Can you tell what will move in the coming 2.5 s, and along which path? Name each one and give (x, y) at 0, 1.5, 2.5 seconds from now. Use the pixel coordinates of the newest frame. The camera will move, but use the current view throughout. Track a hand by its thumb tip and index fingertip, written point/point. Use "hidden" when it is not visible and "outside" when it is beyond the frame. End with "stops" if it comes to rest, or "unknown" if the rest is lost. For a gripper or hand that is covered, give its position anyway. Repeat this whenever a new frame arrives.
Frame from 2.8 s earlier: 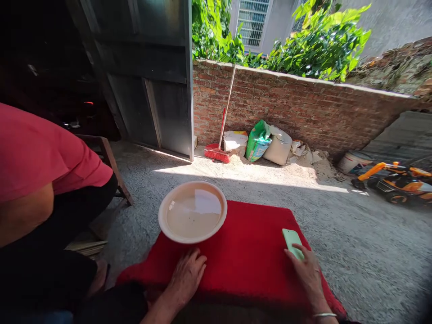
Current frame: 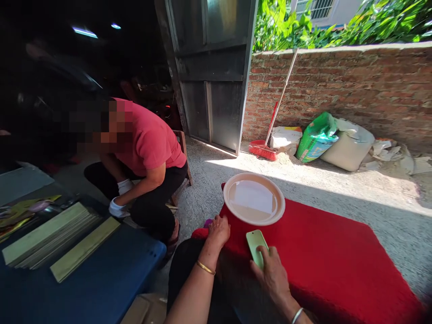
light green phone-shaped case: (258, 248) (373, 288) (322, 237)
left hand: (228, 226)/(226, 221) (225, 214)/(219, 211) (227, 216)/(220, 211)
right hand: (255, 260)/(256, 253) (367, 298)/(362, 289) (311, 237)/(315, 238)

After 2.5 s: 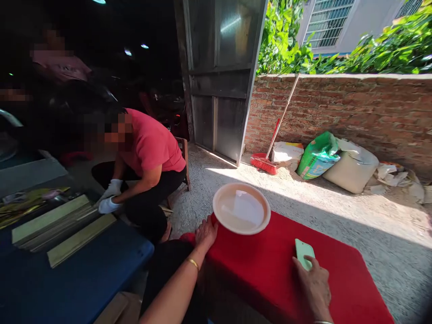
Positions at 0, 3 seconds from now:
light green phone-shaped case: (305, 254) (339, 300)
right hand: (294, 253)/(300, 255) (326, 303)/(330, 306)

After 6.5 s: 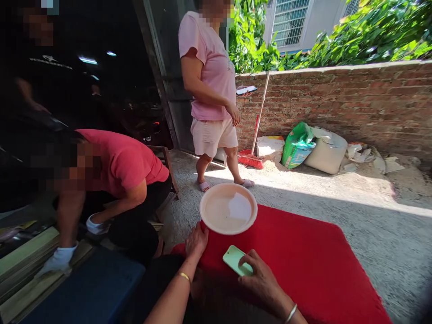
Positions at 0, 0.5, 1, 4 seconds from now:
light green phone-shaped case: (238, 261) (332, 243) (333, 235) (259, 217)
right hand: (241, 273)/(239, 265) (320, 241)/(328, 247) (326, 238)/(331, 239) (256, 222)/(257, 220)

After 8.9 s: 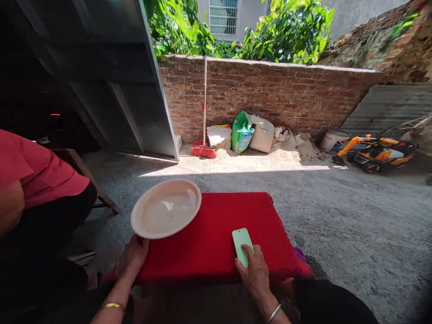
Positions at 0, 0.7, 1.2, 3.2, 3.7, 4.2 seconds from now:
light green phone-shaped case: (243, 246) (230, 268) (258, 244) (256, 269) (214, 287) (251, 219)
right hand: (239, 261)/(240, 249) (227, 289)/(228, 276) (250, 251)/(258, 249) (249, 280)/(262, 254) (220, 305)/(215, 274) (242, 222)/(253, 218)

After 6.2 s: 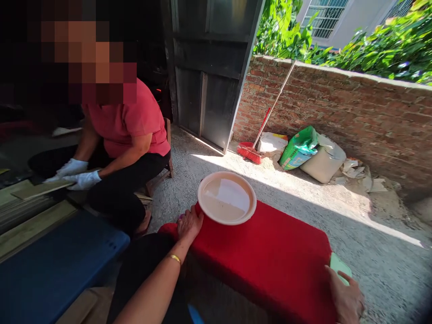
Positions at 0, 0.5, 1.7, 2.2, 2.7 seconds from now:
light green phone-shaped case: (340, 270) (305, 234) (261, 212) (287, 233) (351, 280)
right hand: (325, 257)/(327, 261) (299, 240)/(301, 241) (260, 217)/(263, 216) (281, 240)/(283, 239) (337, 270)/(340, 276)

